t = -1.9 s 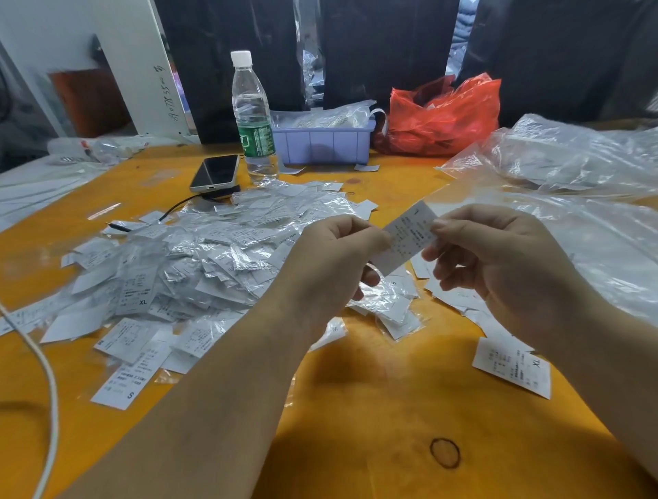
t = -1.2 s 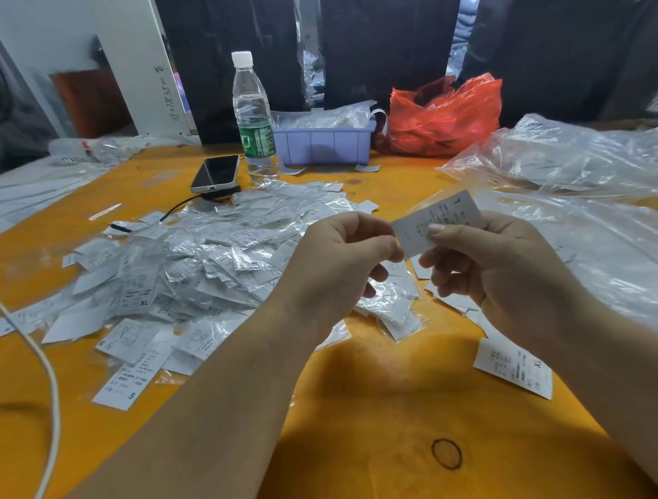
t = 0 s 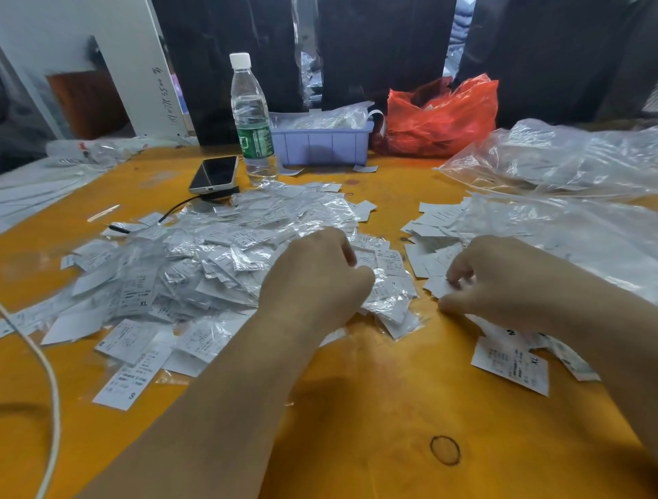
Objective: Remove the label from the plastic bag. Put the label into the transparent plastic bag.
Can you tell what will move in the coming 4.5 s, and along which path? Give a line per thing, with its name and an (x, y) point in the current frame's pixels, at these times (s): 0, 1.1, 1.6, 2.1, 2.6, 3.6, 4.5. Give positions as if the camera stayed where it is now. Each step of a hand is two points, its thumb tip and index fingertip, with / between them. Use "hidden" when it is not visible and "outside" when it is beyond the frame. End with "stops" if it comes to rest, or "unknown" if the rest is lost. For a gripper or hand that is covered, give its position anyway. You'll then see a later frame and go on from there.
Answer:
white XS label: (442, 285) (396, 264) (414, 235) (403, 237) (460, 293) (498, 328) (371, 228)
white XL label: hidden (400, 291) (389, 280) (390, 308) stops
left hand: (364, 265)/(357, 259) (402, 264)/(405, 267) (384, 267)/(380, 268) (381, 203)/(401, 252) (445, 291)/(449, 291) (499, 308)/(498, 321) (365, 222)/(355, 193)
right hand: (430, 298)/(442, 289) (416, 254)/(410, 258) (435, 228)/(438, 232) (424, 242)/(421, 246) (488, 268)/(484, 259) (593, 320)/(587, 325) (408, 223)/(408, 187)

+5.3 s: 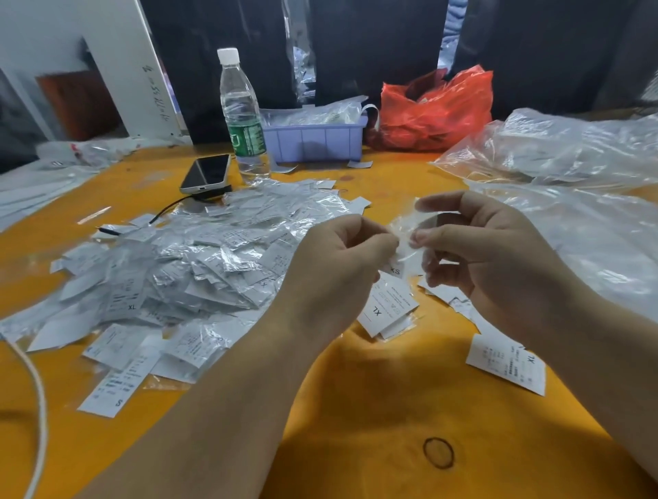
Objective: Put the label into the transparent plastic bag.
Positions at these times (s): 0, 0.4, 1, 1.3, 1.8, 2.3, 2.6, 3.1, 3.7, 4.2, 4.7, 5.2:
white XS label: hidden hidden (382, 267) (384, 263) (387, 256) (358, 203) (375, 216) (371, 214) (373, 217) (376, 220) (384, 225) (405, 212)
small transparent plastic bag: (409, 239) (425, 270) (414, 241) (400, 266) (398, 267) (392, 291) (392, 291) (396, 282) (400, 282) (402, 282) (408, 281) (430, 271)
left hand: (392, 241)/(400, 250) (393, 230)/(395, 248) (390, 243)/(388, 259) (409, 229)/(407, 256) (384, 225)/(390, 237) (359, 213)/(339, 173) (373, 229)/(369, 190) (371, 225)/(361, 187) (369, 226)/(361, 188) (372, 231)/(363, 191) (385, 238)/(373, 206) (404, 245)/(407, 248)
right hand: (411, 239)/(409, 205) (389, 256)/(394, 258) (423, 219)/(425, 226) (399, 240)/(416, 262) (395, 245)/(394, 252) (390, 275)/(382, 282) (394, 272)/(388, 277) (393, 257)/(398, 267) (391, 263)/(394, 271) (394, 263)/(397, 272) (394, 257)/(397, 267) (409, 230)/(410, 246)

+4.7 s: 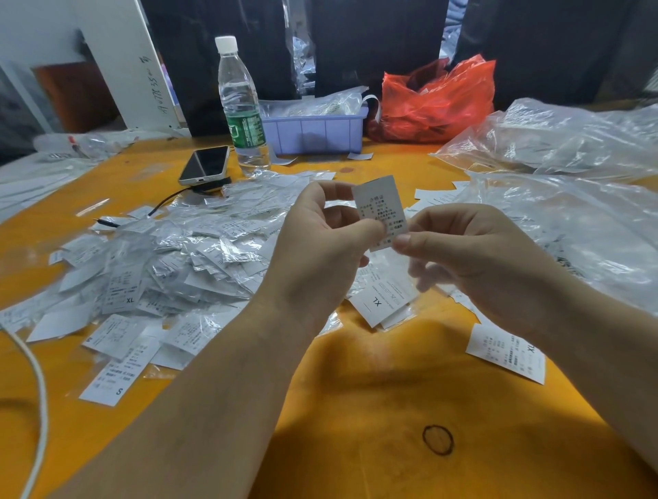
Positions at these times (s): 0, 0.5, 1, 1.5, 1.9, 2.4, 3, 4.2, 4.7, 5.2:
white XS label: (380, 212) (401, 198) (407, 200) (417, 190) (412, 189) (422, 195) (423, 195) (415, 215) (416, 203) (414, 222)
small transparent plastic bag: (404, 268) (426, 257) (427, 260) (417, 253) (411, 254) (416, 261) (404, 261) (392, 268) (391, 262) (391, 260)
left hand: (382, 225)/(369, 192) (400, 232)/(403, 235) (413, 251)/(414, 251) (401, 247)/(405, 254) (402, 222)/(396, 243) (416, 234)/(404, 246) (417, 232)/(402, 242) (404, 228)/(403, 238) (397, 221)/(397, 229) (390, 216)/(391, 231)
right hand: (390, 244)/(392, 253) (405, 216)/(406, 233) (406, 216)/(406, 231) (417, 202)/(407, 223) (412, 200)/(407, 232) (427, 222)/(399, 223) (427, 229)/(414, 231) (423, 222)/(425, 228) (422, 207)/(427, 216) (407, 242)/(402, 231)

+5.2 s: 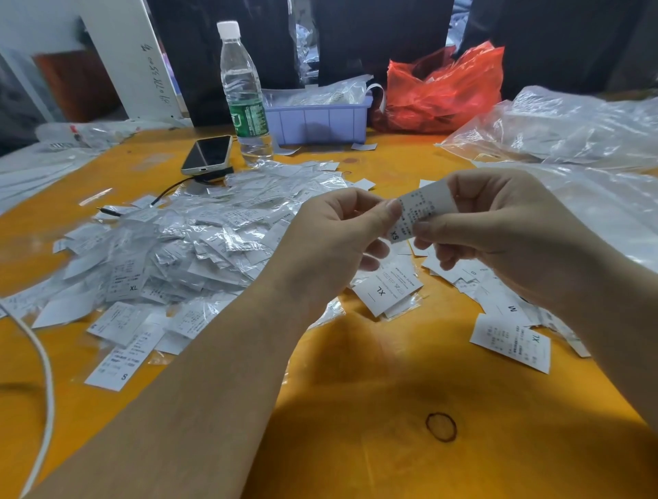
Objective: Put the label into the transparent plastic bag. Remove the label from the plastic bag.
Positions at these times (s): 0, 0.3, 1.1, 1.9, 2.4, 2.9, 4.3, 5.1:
white XS label: (422, 211) (430, 197) (428, 210) (410, 220) (403, 221) (406, 221) hidden hidden
small transparent plastic bag: (398, 249) (406, 237) (414, 228) (409, 224) (403, 224) (406, 222) hidden hidden
white printed size label: hidden hidden hidden hidden hidden hidden (448, 261) (407, 230)
left hand: (397, 204)/(398, 220) (397, 222)/(406, 216) (388, 210)/(410, 220) (409, 234)/(404, 216) (401, 220)/(396, 221) (404, 221)/(399, 222) (348, 235)/(345, 193) (405, 222)/(410, 222)
right hand: (415, 231)/(410, 220) (424, 216)/(427, 210) (425, 235)/(417, 226) (409, 220)/(401, 227) (408, 242)/(394, 243) (417, 219)/(417, 217) (427, 276)/(438, 248) (427, 204)/(416, 206)

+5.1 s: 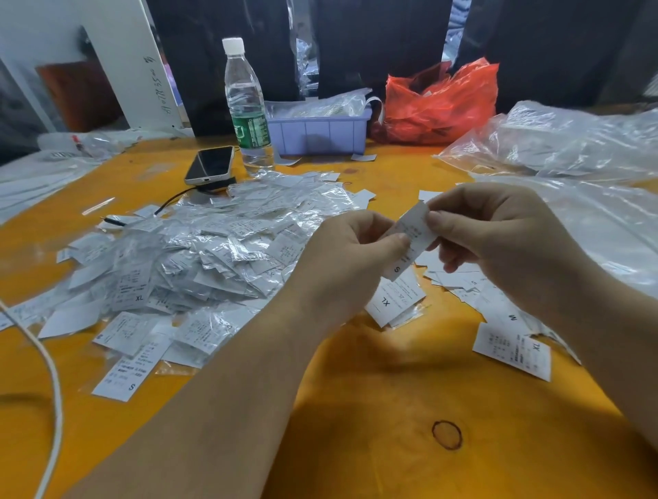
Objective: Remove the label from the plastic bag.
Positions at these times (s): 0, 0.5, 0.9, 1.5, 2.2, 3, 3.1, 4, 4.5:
white printed size label: (408, 241) (452, 277) (474, 287) (467, 279) hidden hidden hidden hidden (377, 238)
small transparent plastic bag: hidden hidden hidden hidden (429, 221) (403, 245) (404, 246) (402, 218) (394, 230)
left hand: (406, 234)/(412, 234) (445, 275)/(454, 281) (482, 281)/(490, 289) (479, 277)/(485, 269) (377, 214)/(410, 212) (409, 223)/(403, 239) (404, 225)/(401, 233) (382, 224)/(390, 236) (365, 213)/(386, 215)
right hand: (428, 217)/(417, 218) (518, 252)/(489, 251) (586, 297)/(558, 284) (581, 293)/(559, 280) (430, 191)/(415, 157) (406, 237)/(394, 237) (407, 233)/(402, 237) (416, 242)/(412, 209) (407, 234)/(402, 240)

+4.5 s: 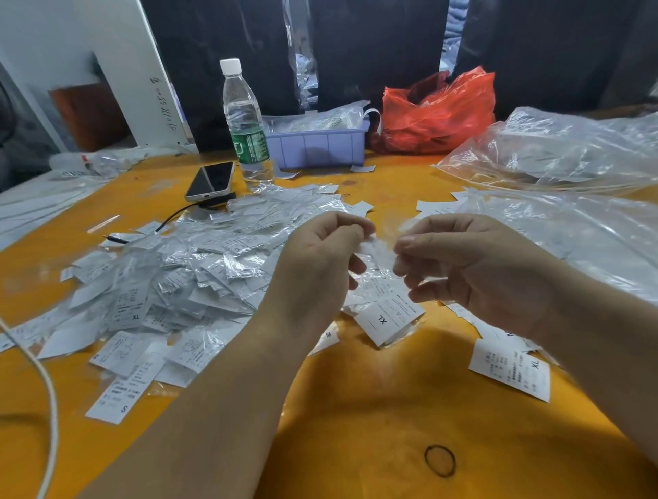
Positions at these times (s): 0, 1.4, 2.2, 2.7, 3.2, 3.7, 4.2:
white printed size label: (372, 254) (352, 213) (368, 229) (392, 229) (423, 238) (408, 247) (414, 280)
small transparent plastic bag: (388, 247) (404, 266) (412, 268) (416, 257) (420, 249) (408, 254) (414, 281)
left hand: (359, 230)/(379, 232) (368, 224)/(339, 191) (395, 239)/(391, 229) (365, 218)/(371, 229) (387, 226)/(418, 246) (380, 230)/(391, 226) (385, 239)/(393, 247)
right hand: (400, 252)/(396, 257) (394, 252)/(387, 262) (401, 241)/(392, 248) (404, 232)/(410, 247) (407, 235)/(403, 241) (407, 240)/(398, 236) (401, 248)/(399, 249)

